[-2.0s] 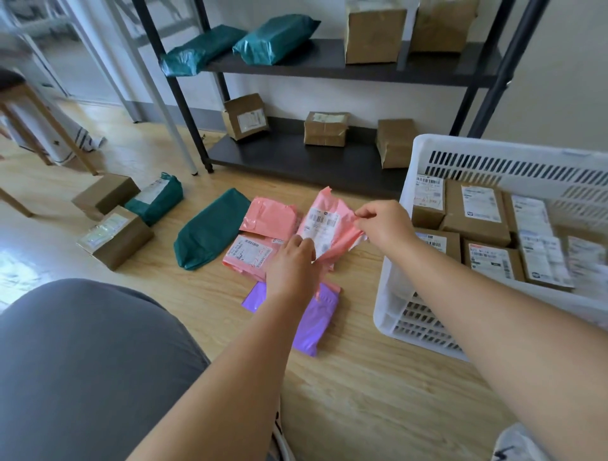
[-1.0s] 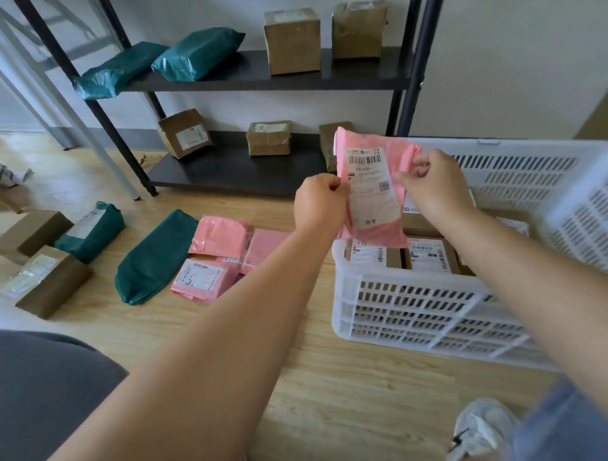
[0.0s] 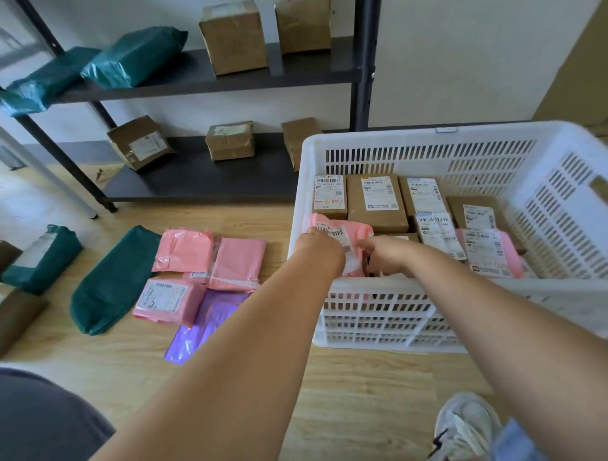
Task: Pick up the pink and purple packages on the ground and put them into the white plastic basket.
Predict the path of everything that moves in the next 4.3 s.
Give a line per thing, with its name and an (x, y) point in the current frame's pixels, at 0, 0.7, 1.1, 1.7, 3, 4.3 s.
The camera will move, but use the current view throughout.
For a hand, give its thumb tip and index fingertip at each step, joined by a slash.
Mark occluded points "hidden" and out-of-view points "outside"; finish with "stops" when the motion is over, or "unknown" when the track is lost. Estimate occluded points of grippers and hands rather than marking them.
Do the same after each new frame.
darker purple mailer: (217, 318) (217, 318) (217, 318) (221, 340) (209, 286) (223, 253)
left hand: (320, 256)/(321, 238) (196, 301)/(201, 280) (204, 356)/(207, 339) (214, 383)/(212, 356) (185, 276)/(192, 287) (174, 246)/(135, 220)
right hand: (375, 263)/(356, 241) (252, 261)/(240, 250) (251, 353)/(255, 348) (252, 367)/(259, 351) (248, 278)/(243, 278) (231, 225)/(239, 231)

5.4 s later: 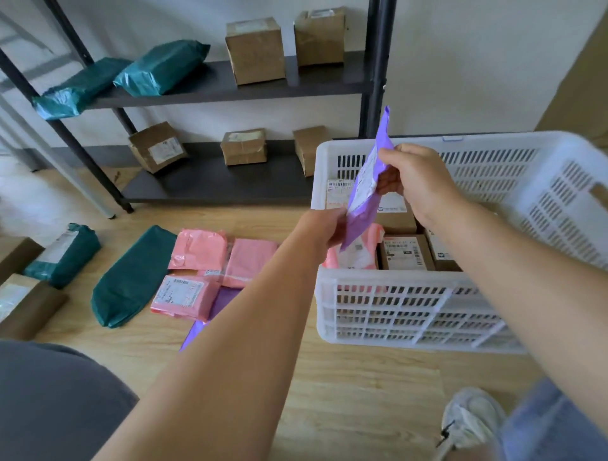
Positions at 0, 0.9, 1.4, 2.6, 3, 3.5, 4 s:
darker purple mailer: (367, 183) (408, 250) stops
small flat pink mailer: (248, 337) (248, 337) (248, 337) (248, 337) (249, 320) (240, 297) (256, 257)
left hand: (347, 219)/(351, 222) (374, 239)/(386, 232) (258, 247)/(262, 225) (224, 380)/(223, 377) (229, 347)/(235, 339) (201, 258)/(213, 278) (221, 253)/(224, 250)
right hand: (379, 158)/(381, 170) (433, 249)/(443, 246) (341, 214)/(338, 200) (272, 357)/(282, 341) (285, 335)/(280, 322) (268, 275)/(270, 279) (296, 220)/(292, 229)

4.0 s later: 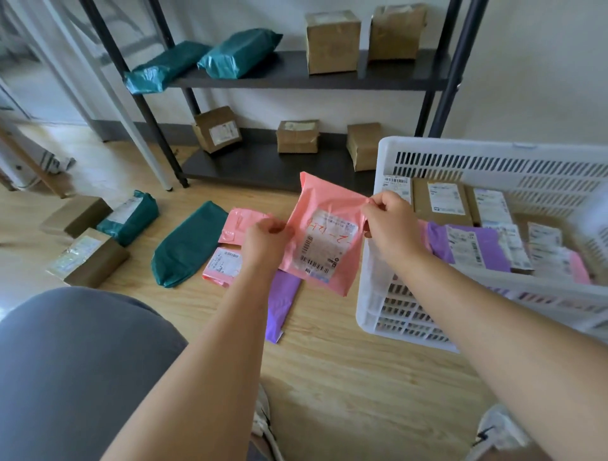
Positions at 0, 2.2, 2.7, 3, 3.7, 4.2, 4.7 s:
small flat pink mailer: (325, 234) (421, 184) (418, 190) stops
lighter purple mailer: (281, 299) (281, 299) (281, 299) (281, 299) (269, 294) (287, 290) (290, 244)
left hand: (290, 226)/(291, 225) (405, 188)/(410, 173) (284, 217)/(283, 206) (247, 288)/(245, 280) (253, 326)/(254, 318) (275, 316)/(276, 314) (279, 247)/(276, 252)
right hand: (368, 203)/(365, 211) (455, 190)/(446, 180) (347, 174)/(341, 174) (303, 271)/(298, 270) (296, 303)/(301, 302) (305, 294)/(301, 292) (291, 247)/(304, 242)

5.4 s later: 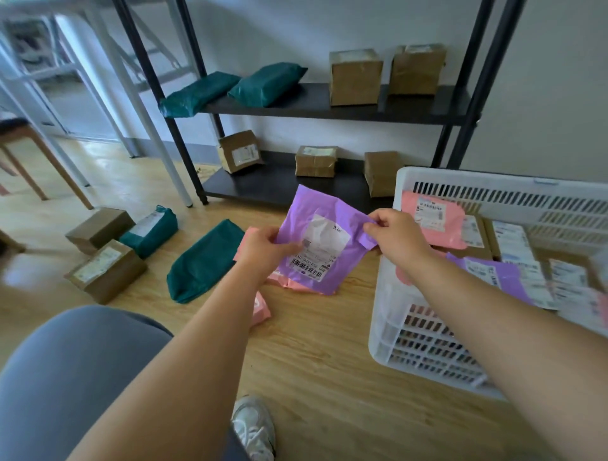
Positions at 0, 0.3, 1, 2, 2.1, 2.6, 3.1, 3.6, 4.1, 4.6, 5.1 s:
lighter purple mailer: (323, 240) (336, 240) (402, 196) (473, 235) (474, 235) (470, 225) stops
thick boxy pink package: (259, 309) (259, 309) (259, 309) (259, 309) (259, 309) (259, 309) (259, 309) (241, 294) (254, 292) (300, 240) (380, 191)
left hand: (305, 240)/(294, 241) (297, 241)/(298, 246) (375, 189)/(373, 152) (453, 232)/(452, 221) (452, 229)/(453, 217) (396, 198)/(400, 186) (252, 299)/(246, 290) (238, 315)/(238, 324) (252, 313)/(249, 312) (293, 272)/(288, 272) (363, 218)/(361, 217)
right hand: (365, 223)/(360, 226) (382, 224)/(381, 204) (453, 177)/(447, 174) (521, 236)/(519, 223) (521, 234)/(516, 221) (474, 207)/(468, 198) (311, 258)/(307, 250) (288, 300)/(288, 295) (295, 298)/(296, 293) (316, 243)/(318, 240) (397, 201)/(400, 202)

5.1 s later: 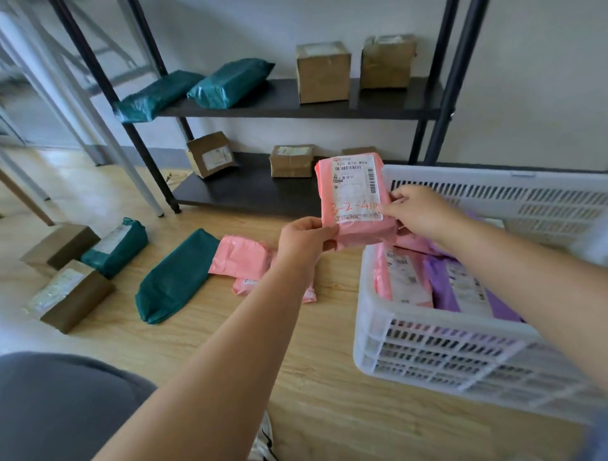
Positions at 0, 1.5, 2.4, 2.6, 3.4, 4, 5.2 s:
thick boxy pink package: (355, 198) (416, 264) stops
rectangular pink mailer with tape strip: (310, 293) (310, 293) (310, 293) (310, 293) (296, 276) (293, 229) (367, 181)
left hand: (337, 230)/(335, 229) (372, 241)/(365, 216) (261, 301)/(256, 287) (260, 300)/(256, 288) (272, 293)/(276, 290) (261, 220)/(261, 224) (327, 162)/(324, 162)
right hand: (374, 208)/(377, 210) (434, 256)/(439, 233) (313, 288)/(313, 282) (310, 288)/(313, 282) (310, 292)/(317, 289) (309, 231)/(320, 227) (393, 178)/(395, 178)

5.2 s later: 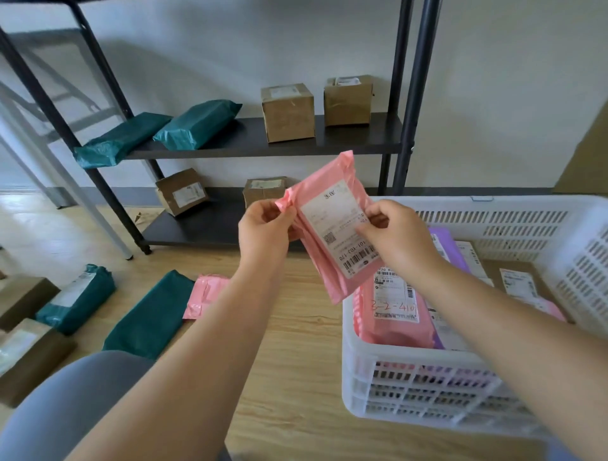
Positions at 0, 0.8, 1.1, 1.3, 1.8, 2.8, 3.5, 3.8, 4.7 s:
rectangular pink mailer with tape strip: (333, 226) (384, 204) (442, 218) (482, 266) (485, 315) (466, 318) hidden hidden hidden
small pink mailer with label: (238, 318) (238, 318) (238, 318) (238, 318) (238, 318) (238, 318) (238, 318) (244, 310) (272, 336)
left hand: (291, 208)/(289, 208) (361, 214)/(362, 212) (410, 229)/(412, 228) (453, 279)/(451, 273) (442, 307)/(445, 309) (302, 265)/(299, 254) (223, 334)/(221, 324) (235, 331)/(229, 331) (265, 363)/(249, 355)
right hand: (358, 220)/(359, 219) (402, 206)/(402, 180) (464, 213)/(470, 212) (483, 260)/(489, 272) (479, 328)/(472, 305) (389, 263)/(378, 258) (280, 320)/(283, 312) (283, 326)/(285, 317) (290, 326)/(295, 317)

